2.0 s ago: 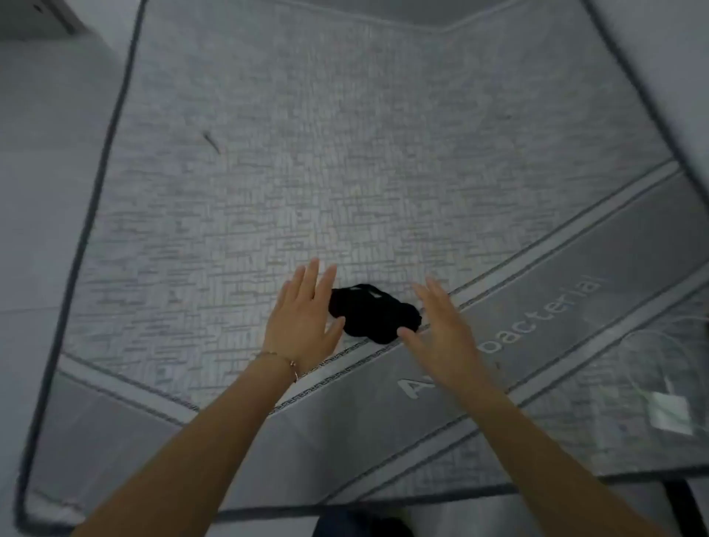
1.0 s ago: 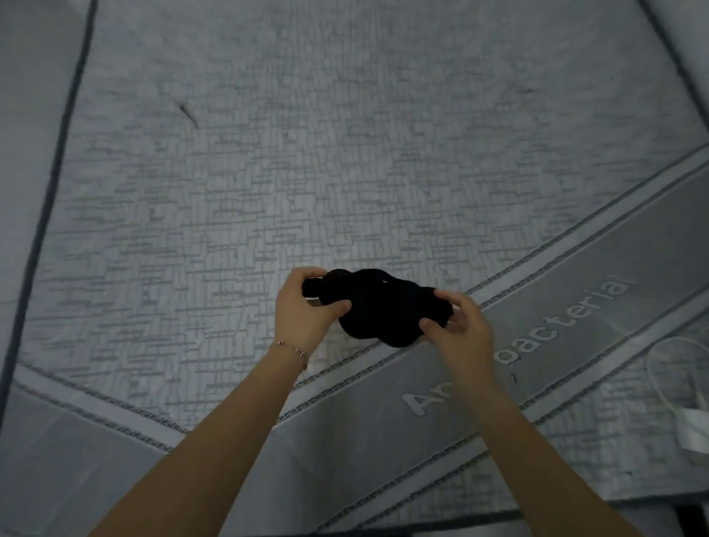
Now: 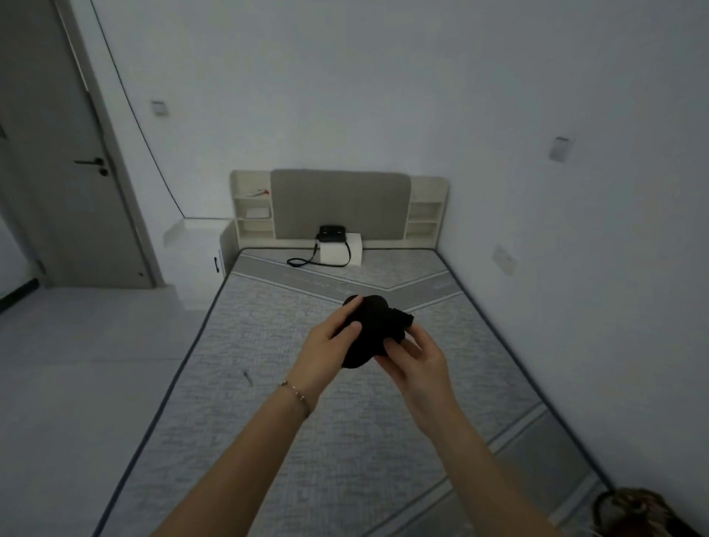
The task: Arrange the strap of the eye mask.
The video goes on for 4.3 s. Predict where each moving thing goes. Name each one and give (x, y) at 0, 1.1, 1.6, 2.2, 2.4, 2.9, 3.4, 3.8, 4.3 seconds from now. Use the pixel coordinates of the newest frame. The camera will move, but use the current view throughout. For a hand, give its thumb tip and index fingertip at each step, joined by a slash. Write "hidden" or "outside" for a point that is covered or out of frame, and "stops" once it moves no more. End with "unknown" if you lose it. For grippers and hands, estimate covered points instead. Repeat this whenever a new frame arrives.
black eye mask: (371, 329) (364, 365) (335, 338) (352, 352) (338, 340) (342, 336) (374, 361) (397, 374) (381, 315)
left hand: (358, 320)/(365, 295) (345, 365)/(374, 322) (325, 342)/(333, 299) (343, 358)/(351, 314) (332, 347)/(331, 303) (338, 343)/(329, 311) (361, 366)/(364, 326) (384, 376)/(378, 319) (373, 326)/(362, 292)
right hand: (387, 339)/(388, 320) (378, 329)/(370, 326) (459, 325)/(463, 338) (459, 330)/(462, 312) (455, 344)/(468, 348) (441, 326)/(436, 307) (380, 337)/(379, 310) (393, 351)/(386, 340) (424, 335)/(432, 304)

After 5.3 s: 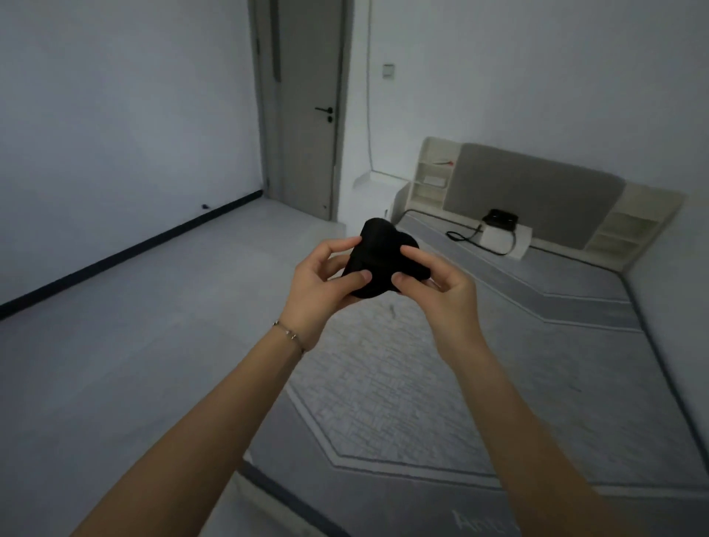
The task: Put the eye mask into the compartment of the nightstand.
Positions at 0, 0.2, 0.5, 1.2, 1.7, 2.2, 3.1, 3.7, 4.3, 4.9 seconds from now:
black eye mask: (384, 258) (239, 254) (60, 244) (158, 161) (250, 139) (324, 131) (394, 128) (423, 144) (438, 173) (436, 170)
left hand: (365, 282)/(360, 251) (215, 279)/(212, 248) (19, 266)/(25, 232) (135, 167)/(138, 148) (235, 139)/(241, 130) (313, 132)/(319, 125) (388, 127)/(391, 124) (418, 144)/(421, 143) (433, 169)/(432, 177) (429, 177)/(431, 180)
right hand: (398, 278)/(403, 248) (247, 274)/(252, 242) (58, 264)/(65, 231) (156, 170)/(164, 154) (247, 143)/(254, 134) (320, 134)/(326, 128) (393, 130)/(397, 125) (422, 146)/(426, 141) (437, 175)/(441, 174) (435, 171)/(439, 171)

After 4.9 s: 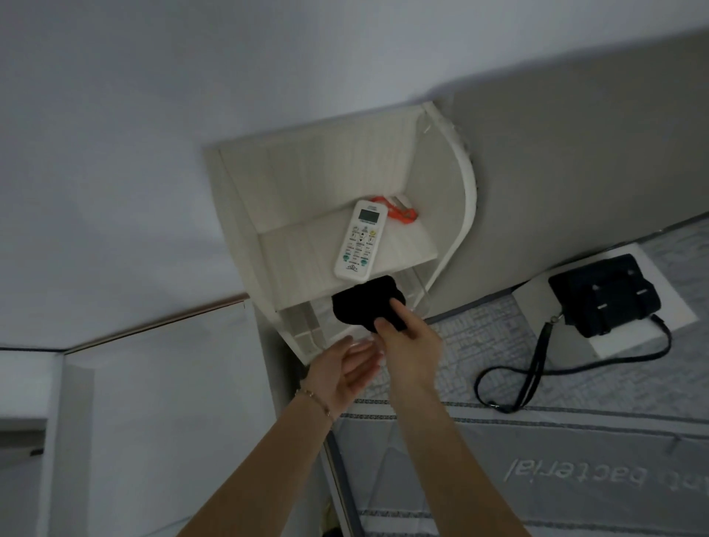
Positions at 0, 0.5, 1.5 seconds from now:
black eye mask: (369, 303) (343, 306) (344, 299)
left hand: (355, 341)/(372, 347) (361, 344)/(378, 351) (359, 330)/(365, 321)
right hand: (376, 324)/(388, 300) (361, 316)/(357, 316) (377, 335)/(395, 310)

